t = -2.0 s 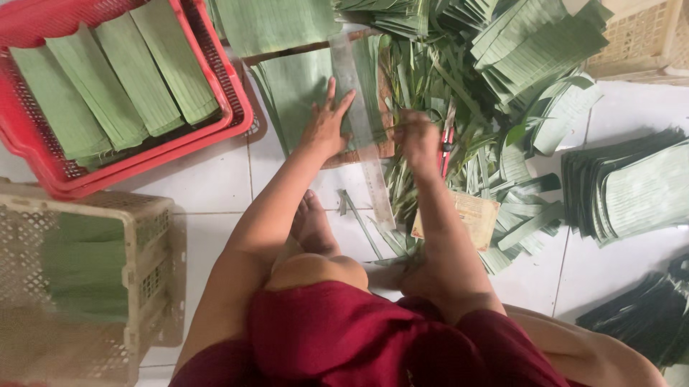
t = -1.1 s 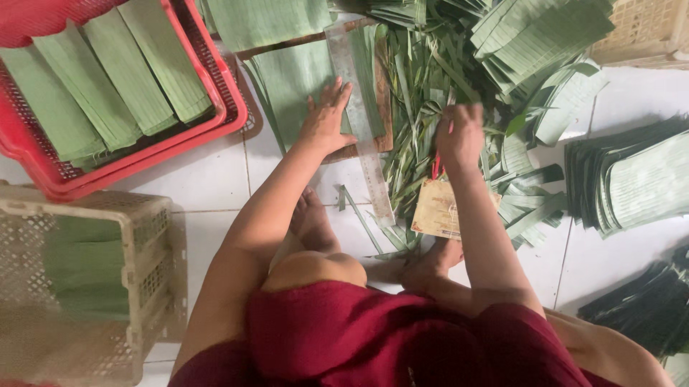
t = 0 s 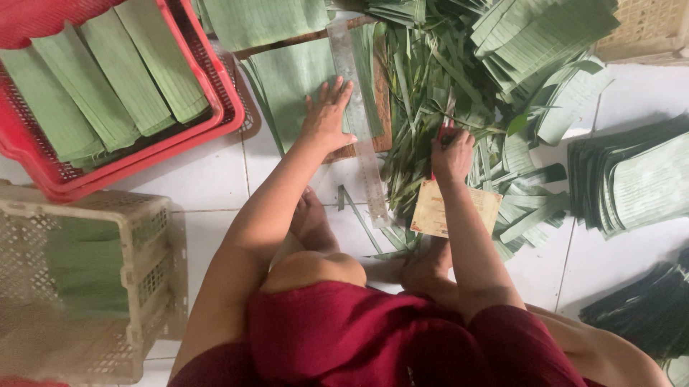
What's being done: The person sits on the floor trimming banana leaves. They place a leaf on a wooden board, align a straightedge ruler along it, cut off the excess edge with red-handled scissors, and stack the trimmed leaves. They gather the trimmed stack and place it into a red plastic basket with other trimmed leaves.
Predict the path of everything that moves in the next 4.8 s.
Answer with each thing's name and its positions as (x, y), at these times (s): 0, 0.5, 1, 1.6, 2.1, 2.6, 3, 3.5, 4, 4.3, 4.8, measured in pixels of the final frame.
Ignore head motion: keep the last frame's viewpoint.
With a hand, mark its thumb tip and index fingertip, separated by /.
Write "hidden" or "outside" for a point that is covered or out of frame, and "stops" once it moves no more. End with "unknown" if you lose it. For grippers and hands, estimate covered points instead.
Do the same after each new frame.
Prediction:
red-handled utility knife: (445, 133) (405, 93) (351, 65) (335, 59) (349, 140) (359, 172) (336, 56) (332, 50) (361, 169) (356, 116) (335, 49)
left hand: (353, 142)/(349, 82) (353, 142)/(349, 84) (349, 137)/(348, 78) (340, 141)/(340, 75) (329, 135)/(335, 78) (331, 142)/(331, 77) (334, 139)/(333, 75) stops
right hand: (433, 140)/(453, 131) (398, 107)/(408, 94) (353, 77)/(367, 74) (340, 70)/(357, 60) (357, 148)/(371, 138) (367, 185)/(373, 170) (337, 73)/(343, 74) (330, 64)/(343, 58) (366, 187)/(370, 176) (361, 130)/(374, 127) (327, 64)/(337, 63)

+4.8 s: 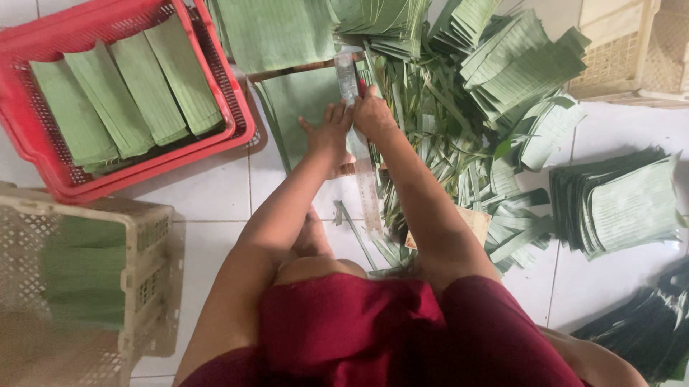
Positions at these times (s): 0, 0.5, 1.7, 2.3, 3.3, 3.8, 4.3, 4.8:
red-handled utility knife: (362, 87) (411, 165) hidden (431, 175) stops
long metal ruler: (358, 148) (358, 148) (447, 117) (445, 121) (445, 121) (445, 121) (445, 121) (446, 127)
main stack of banana leaves: (301, 113) (301, 113) (301, 113) (301, 113) (316, 115) (318, 112) (333, 113) (329, 114)
right hand: (348, 97)/(356, 96) (387, 169)/(390, 164) (418, 161)/(436, 143) (351, 115)/(349, 112) (356, 115)/(353, 112) (355, 116)/(357, 109) (373, 111)/(378, 108) (428, 159)/(451, 154)

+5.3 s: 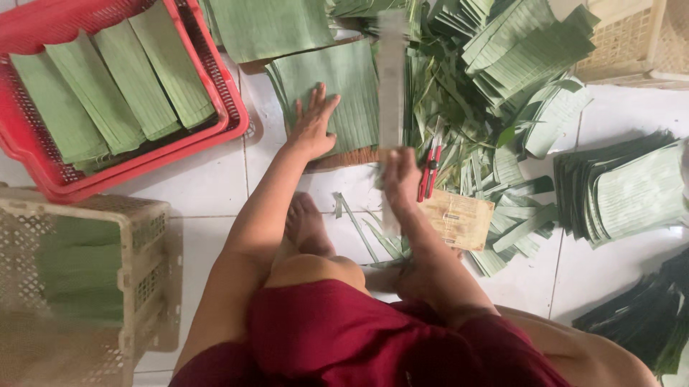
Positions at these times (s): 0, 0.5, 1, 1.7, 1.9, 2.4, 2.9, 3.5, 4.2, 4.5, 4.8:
red-handled utility knife: (431, 163) (431, 163) (431, 163) (431, 163) (431, 163) (431, 163) (431, 163) (431, 163) (447, 139) (396, 105) (392, 102)
long metal ruler: (392, 121) (347, 142) stops
left hand: (333, 136)/(338, 92) (334, 137)/(341, 90) (340, 152)/(335, 90) (341, 161)/(338, 90) (342, 160)/(337, 89) (343, 156)/(339, 87) (343, 157)/(344, 91) (344, 157)/(351, 100) stops
right hand: (394, 151)/(393, 153) (349, 157)/(352, 168) (348, 158)/(362, 158) (370, 120)/(368, 92) (370, 119)/(368, 91) (377, 113)/(369, 91) (376, 117)/(370, 92) (396, 115)/(385, 91) (438, 152)/(453, 141) (378, 124)/(399, 115) (372, 121)/(394, 112)

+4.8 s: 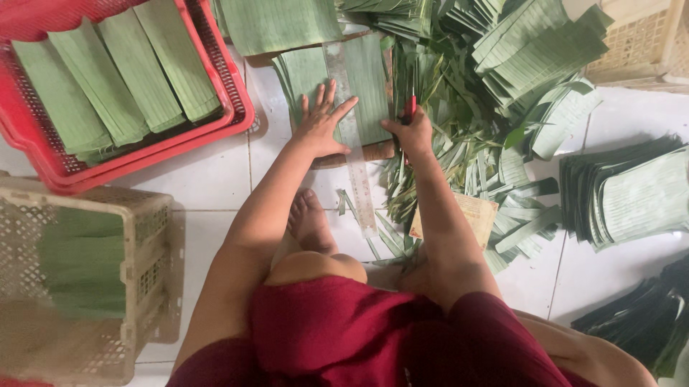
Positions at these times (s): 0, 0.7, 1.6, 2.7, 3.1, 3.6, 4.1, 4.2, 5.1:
red-handled utility knife: (410, 108) (413, 111) (413, 109) (357, 86) (395, 67) (410, 96) (365, 70) (355, 67) (344, 68)
left hand: (348, 155)/(358, 96) (348, 155)/(352, 91) (349, 155)/(344, 87) (347, 154)/(341, 87) (345, 154)/(338, 86) (347, 153)/(341, 86) (345, 151)/(339, 85) (344, 151)/(339, 86) (340, 152)/(336, 91)
right hand: (379, 119)/(401, 111) (379, 119)/(398, 111) (381, 120)/(399, 111) (358, 101)/(369, 94) (392, 80)/(411, 75) (384, 110)/(408, 104) (355, 93)/(366, 91) (346, 89)/(358, 87) (336, 76)/(351, 72)

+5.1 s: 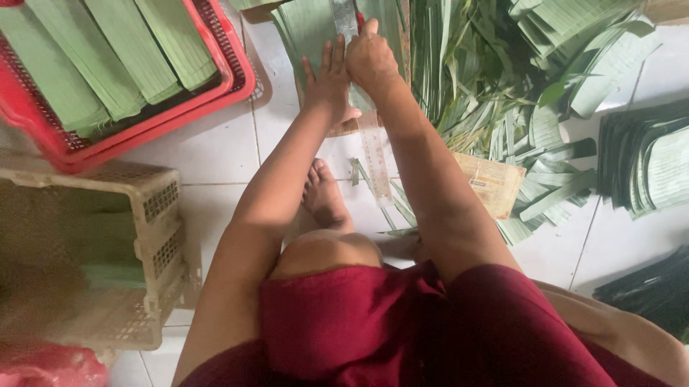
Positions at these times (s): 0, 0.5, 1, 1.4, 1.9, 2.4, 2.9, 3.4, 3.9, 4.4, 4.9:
red-handled utility knife: (361, 22) (372, 88) (381, 127) (385, 138) (377, 62) (363, 28) (361, 24) (386, 124) (488, 79) (482, 98) (482, 98)
left hand: (355, 118)/(349, 46) (347, 102)/(352, 35) (356, 117)/(348, 41) stops
right hand: (349, 27)/(367, 22) (367, 99)/(379, 95) (376, 142)/(394, 127) (379, 156)/(389, 147) (373, 77)/(386, 71) (353, 48)/(357, 45) (349, 47)/(357, 36) (380, 147)/(386, 136) (472, 86)/(493, 81) (377, 47)/(411, 29) (374, 50)/(400, 24)

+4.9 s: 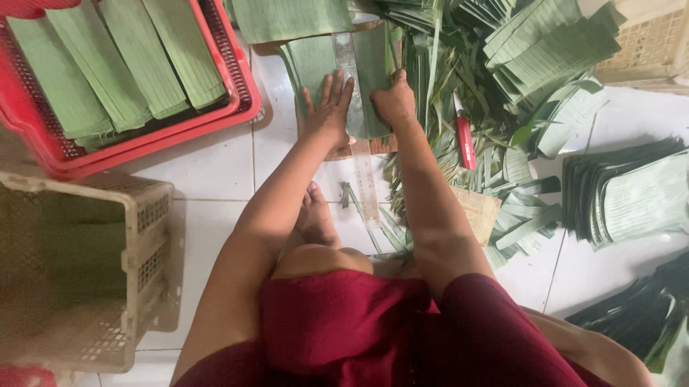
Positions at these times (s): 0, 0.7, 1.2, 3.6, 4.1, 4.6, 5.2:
long metal ruler: (356, 129) (356, 129) (356, 129) (356, 129) (356, 129) (356, 129) (448, 103)
main stack of banana leaves: (319, 88) (319, 88) (319, 88) (319, 88) (319, 88) (319, 88) (333, 96)
narrow bundle of banana leaves: (377, 81) (412, 82) (399, 67) hidden hidden (144, 82) (144, 82)
right hand: (371, 90)/(395, 70) (409, 102)/(424, 76) (402, 92)/(394, 69) (382, 191)/(382, 174) (394, 180)/(395, 167) (376, 161)/(394, 141) (443, 155)/(461, 135)

